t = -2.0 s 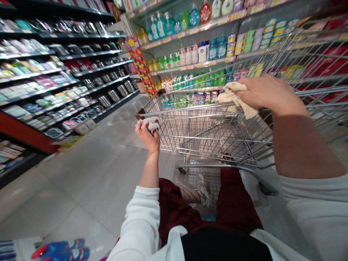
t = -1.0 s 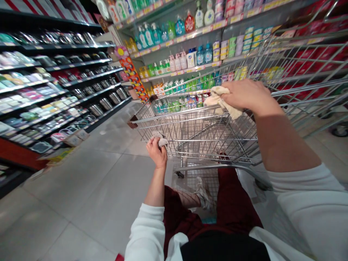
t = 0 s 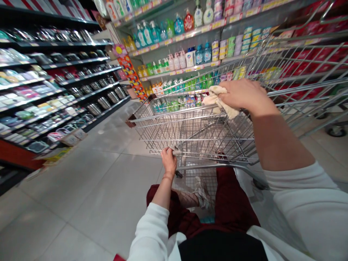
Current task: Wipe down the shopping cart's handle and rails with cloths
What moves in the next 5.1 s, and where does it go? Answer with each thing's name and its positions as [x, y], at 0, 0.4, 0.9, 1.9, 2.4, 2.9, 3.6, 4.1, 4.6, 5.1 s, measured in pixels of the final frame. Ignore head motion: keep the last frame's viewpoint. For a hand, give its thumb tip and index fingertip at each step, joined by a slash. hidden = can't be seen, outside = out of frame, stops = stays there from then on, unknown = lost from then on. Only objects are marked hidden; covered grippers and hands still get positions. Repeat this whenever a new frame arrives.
gray cloth: [172, 150] [175, 116] [179, 139] [180, 113] [187, 140] [185, 154] [196, 104] [193, 139] [190, 152] [187, 102]
left hand: [172, 156]/[173, 150] [177, 129]/[179, 114] [180, 148]/[184, 141] [179, 128]/[178, 112] [187, 146]/[193, 140] [187, 158]/[193, 152] [192, 118]/[199, 103] [198, 147]/[205, 140] [197, 159]/[202, 153] [183, 116]/[183, 105]

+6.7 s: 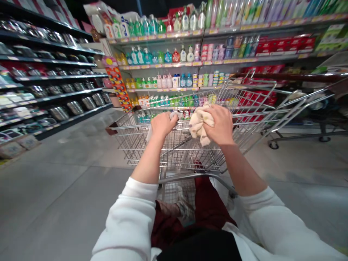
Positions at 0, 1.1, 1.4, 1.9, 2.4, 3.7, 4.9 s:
gray cloth: [170, 117] [163, 117] stops
cream spotted cloth: [201, 123] [182, 152] [181, 165] [208, 122] [190, 159] [200, 154] [211, 150]
left hand: [176, 115]/[172, 120] [168, 115]/[164, 120] [168, 116]/[164, 120] [166, 116]/[162, 120] stops
right hand: [205, 122]/[204, 112] [179, 160]/[172, 155] [178, 173]/[171, 172] [200, 134]/[198, 120] [191, 167]/[183, 163] [201, 160]/[194, 155] [214, 157]/[208, 152]

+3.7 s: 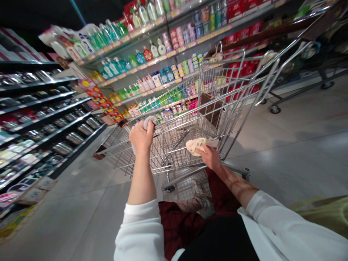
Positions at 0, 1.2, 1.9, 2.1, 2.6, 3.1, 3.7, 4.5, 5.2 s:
gray cloth: [148, 122] [147, 122] [147, 122] [146, 122] [141, 124] [136, 127] [137, 124] stops
cream spotted cloth: [200, 145] [207, 139] [208, 146] [204, 155] [215, 143] [228, 111] [206, 159] [226, 138] [223, 139]
left hand: [149, 122]/[148, 127] [149, 122]/[148, 128] [148, 122]/[147, 127] [147, 122]/[146, 128] [143, 123]/[141, 131] [137, 126]/[136, 133] [138, 125]/[138, 131] stops
right hand: [202, 151]/[194, 149] [212, 145]/[205, 143] [212, 152]/[205, 148] [208, 160]/[201, 158] [221, 143]/[215, 139] [215, 122]/[215, 112] [206, 165]/[204, 166] [223, 146]/[218, 140] [219, 145]/[216, 141]

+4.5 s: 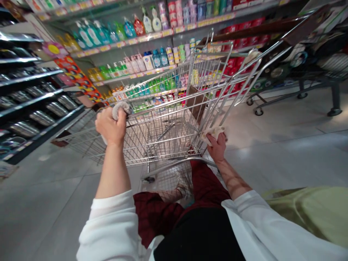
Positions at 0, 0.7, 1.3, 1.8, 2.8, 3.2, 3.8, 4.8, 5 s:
cream spotted cloth: [213, 134] [210, 135] [188, 150] [186, 154] [193, 136] [193, 135] [193, 103] [179, 106] [171, 119]
right hand: [209, 142]/[205, 136] [206, 140]/[203, 136] [190, 157]/[182, 154] [189, 157]/[182, 158] [190, 143]/[184, 136] [192, 141]/[185, 138] [181, 117]/[178, 104] [170, 116]/[165, 106] [169, 130]/[159, 122]

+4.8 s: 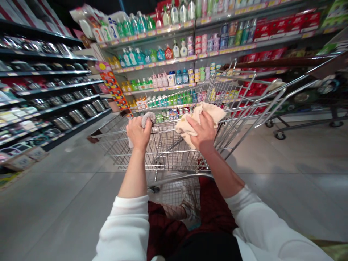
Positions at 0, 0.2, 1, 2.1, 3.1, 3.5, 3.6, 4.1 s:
cream spotted cloth: [199, 121] [189, 132] [185, 157] [178, 152] [168, 148] [163, 129] [162, 138] [172, 136]
right hand: [190, 129]/[186, 119] [185, 142]/[177, 133] [187, 161]/[179, 160] [178, 158]/[171, 158] [167, 154]/[160, 152] [156, 142]/[150, 139] [157, 149]/[151, 147] [172, 140]/[168, 134]

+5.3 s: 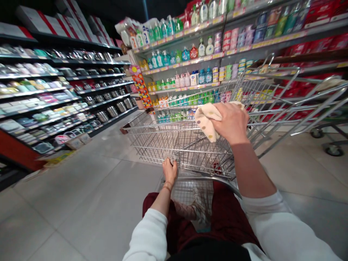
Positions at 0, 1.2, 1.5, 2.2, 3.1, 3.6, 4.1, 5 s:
gray cloth: [171, 158] [147, 120] [157, 140] [168, 161] [175, 155] [179, 160] [178, 130] [180, 158]
left hand: [174, 160]/[173, 163] [155, 129]/[146, 122] [164, 145]/[156, 139] [171, 162]/[163, 158] [180, 163]/[177, 154] [176, 160]/[176, 154] [181, 144]/[183, 133] [181, 167]/[185, 161]

